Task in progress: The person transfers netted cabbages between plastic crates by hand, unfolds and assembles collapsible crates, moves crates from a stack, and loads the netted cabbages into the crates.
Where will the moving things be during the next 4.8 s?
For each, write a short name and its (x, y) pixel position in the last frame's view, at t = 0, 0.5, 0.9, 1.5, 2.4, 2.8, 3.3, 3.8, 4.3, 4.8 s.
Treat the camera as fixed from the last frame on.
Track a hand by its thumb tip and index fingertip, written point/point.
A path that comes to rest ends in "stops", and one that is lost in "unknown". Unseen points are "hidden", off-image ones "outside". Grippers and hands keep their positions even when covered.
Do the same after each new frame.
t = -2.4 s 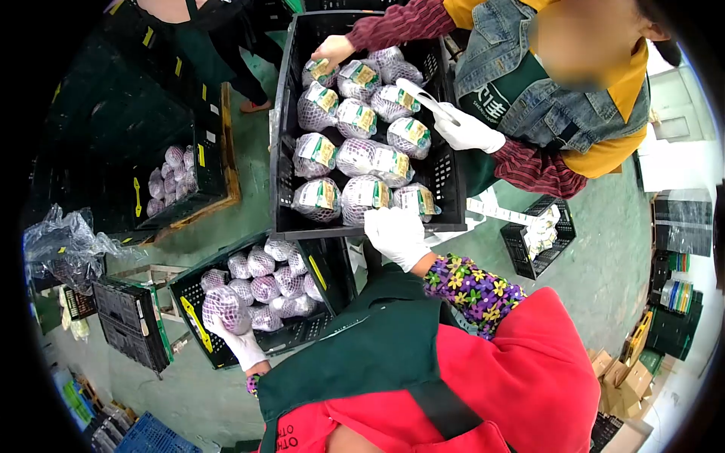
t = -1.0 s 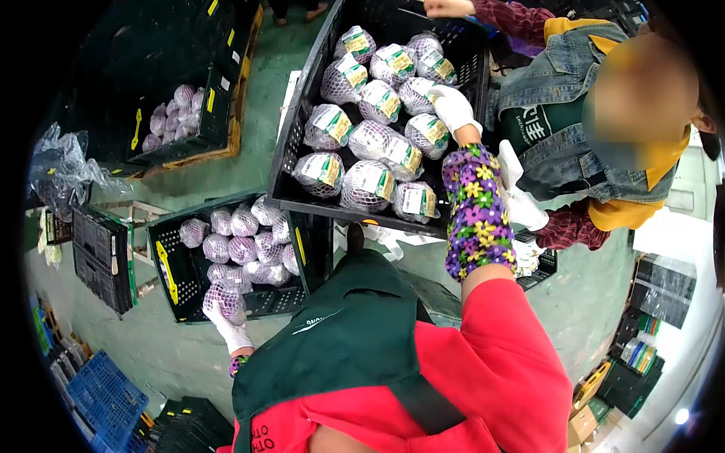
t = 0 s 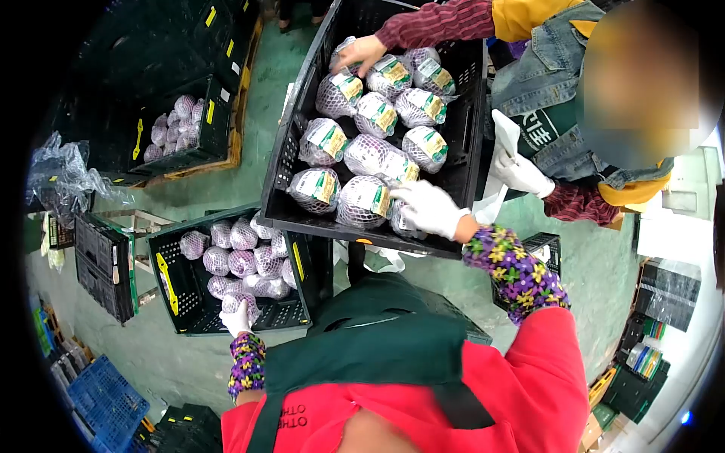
black plastic crate of labelled cabbages: (379, 125) (379, 125) (379, 125) (378, 114) (404, 186) (424, 213) (505, 194) (505, 206) (547, 205) (590, 191)
left hand: (243, 300)/(224, 309) (292, 166)/(279, 147) (306, 194)/(302, 188) (333, 224)/(356, 229) (244, 259)/(250, 277) (221, 214)/(227, 228) (446, 69)/(433, 78) (536, 118)/(520, 121) (572, 138)/(557, 136) (581, 104)/(567, 104)
right hand: (406, 208)/(400, 190) (338, 209)/(318, 185) (462, 187)/(459, 176) (408, 13)/(409, 5) (488, 131)/(486, 132) (534, 223)/(544, 213) (556, 286)/(555, 285) (537, 326)/(530, 338) (547, 327)/(546, 330) (615, 307)/(617, 307)

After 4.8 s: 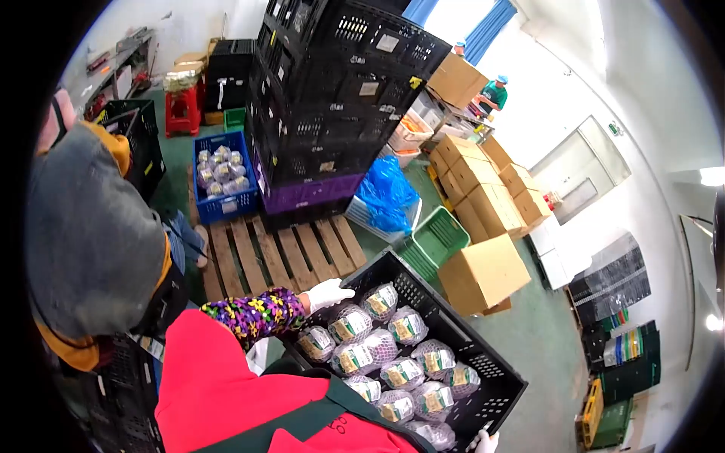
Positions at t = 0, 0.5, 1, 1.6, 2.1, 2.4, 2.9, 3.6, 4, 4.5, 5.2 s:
black plastic crate of labelled cabbages: (402, 357) (398, 275) (393, 236) (357, 208) (346, 235) (342, 242) (335, 239) (334, 244) (330, 250) stops
left hand: (353, 291)/(343, 296) (319, 221)/(313, 226) (314, 220)/(311, 228) (288, 211)/(286, 226) (285, 244)/(282, 254) (278, 245)/(281, 258) (282, 238)/(281, 255) (281, 242)/(274, 257) (302, 279)/(296, 291) outside outside
right hand: (482, 429)/(485, 427) (492, 317)/(493, 320) (461, 241)/(464, 244) (436, 190)/(437, 193) (404, 217)/(406, 218) (397, 221)/(399, 223) (394, 220)/(397, 222) (393, 220)/(398, 224) (433, 248)/(434, 249) (415, 238)/(414, 237) (360, 272)/(361, 274)

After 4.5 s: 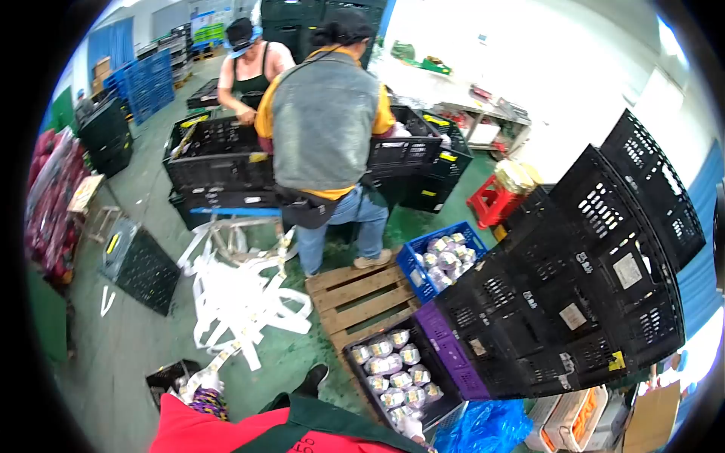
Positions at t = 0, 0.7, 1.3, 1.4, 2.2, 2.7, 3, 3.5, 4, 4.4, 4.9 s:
netted purple cabbage: hidden hidden hidden hidden (179, 150) (179, 150) (179, 150) (180, 148) (182, 157) (189, 160) (177, 127)
netted twin pack of purple cabbages: hidden hidden hidden hidden (187, 146) (187, 146) (187, 146) (187, 146) (190, 160) (190, 161) (185, 140)
left hand: (217, 365)/(219, 370) (194, 405)/(200, 407) (158, 368)/(162, 370) (166, 378)/(170, 380) (122, 250)/(125, 253) (135, 187)/(136, 190) (159, 146)/(160, 148) (178, 137)/(179, 138) (189, 155)/(184, 157) (193, 154)/(187, 160) (186, 131)/(188, 139)
right hand: (397, 426)/(399, 426) (344, 373)/(344, 375) (264, 313)/(267, 315) (246, 295)/(249, 298) (154, 188)/(155, 191) (165, 141)/(166, 142) (167, 139)/(168, 140) (174, 138)/(178, 141) (175, 146)/(189, 146) (187, 147)/(191, 154) (177, 112)/(186, 120)

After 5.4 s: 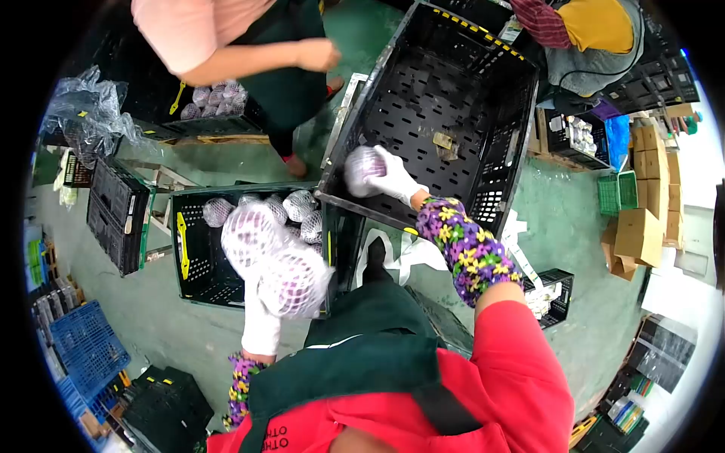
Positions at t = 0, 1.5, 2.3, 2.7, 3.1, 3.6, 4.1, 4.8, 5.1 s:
netted purple cabbage: (365, 171) hidden (296, 183) stops
netted twin pack of purple cabbages: (272, 258) hidden (334, 200) stops
netted purple cabbage: hidden (240, 229) (218, 253) (236, 213) (303, 176) (341, 172) (339, 163) stops
netted purple cabbage: hidden (261, 239) (226, 236) (306, 153) (315, 153) stops
netted purple cabbage: (250, 207) (250, 207) (250, 207) (250, 207) (250, 207) (250, 207) (250, 207) (231, 229) (219, 236)
netted purple cabbage: (217, 212) (217, 212) (217, 212) (217, 212) (217, 212) (217, 212) (217, 212) (198, 219) (209, 218)
left hand: (254, 268)/(273, 254) (245, 226)/(228, 218) (201, 242)/(219, 238) (219, 210)/(231, 198) (283, 158)/(309, 162) (273, 189)/(270, 178) (220, 237)/(217, 241) (221, 219)/(211, 212) (227, 229)/(216, 212)
right hand: (368, 177)/(381, 146) (259, 258)/(255, 226) (226, 242)/(230, 217) (302, 162)/(315, 135) (319, 150)/(330, 137) (346, 157)/(346, 152) (232, 221)/(234, 213) (226, 227)/(233, 221) (219, 237)/(221, 223)

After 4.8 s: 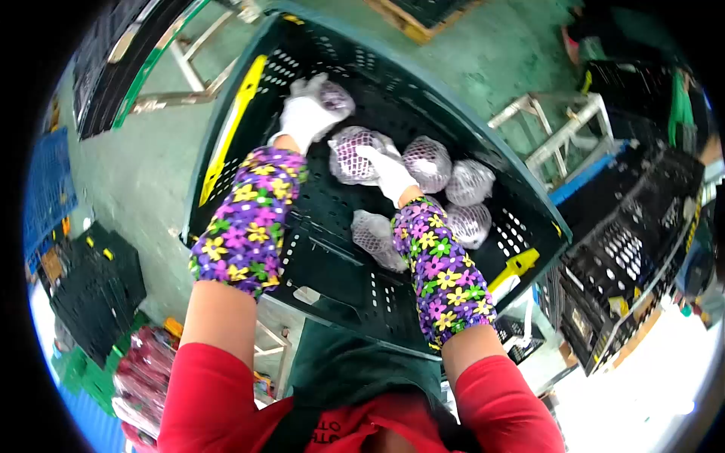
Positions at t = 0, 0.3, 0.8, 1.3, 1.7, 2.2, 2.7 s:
netted purple cabbage: (358, 155) (431, 266) (650, 293) (602, 288) (602, 288) hidden hidden
netted purple cabbage: (328, 102) (409, 145) (474, 214) hidden (696, 311) (700, 320) hidden
left hand: (344, 113)/(321, 77) (340, 142)/(345, 92) (355, 136)/(350, 123) unknown
right hand: (358, 150)/(366, 136) (460, 291)/(462, 222) (652, 307)/(665, 297) (658, 285)/(656, 272) (664, 219)/(659, 201) (680, 344)/(692, 328) (407, 185)/(425, 139)

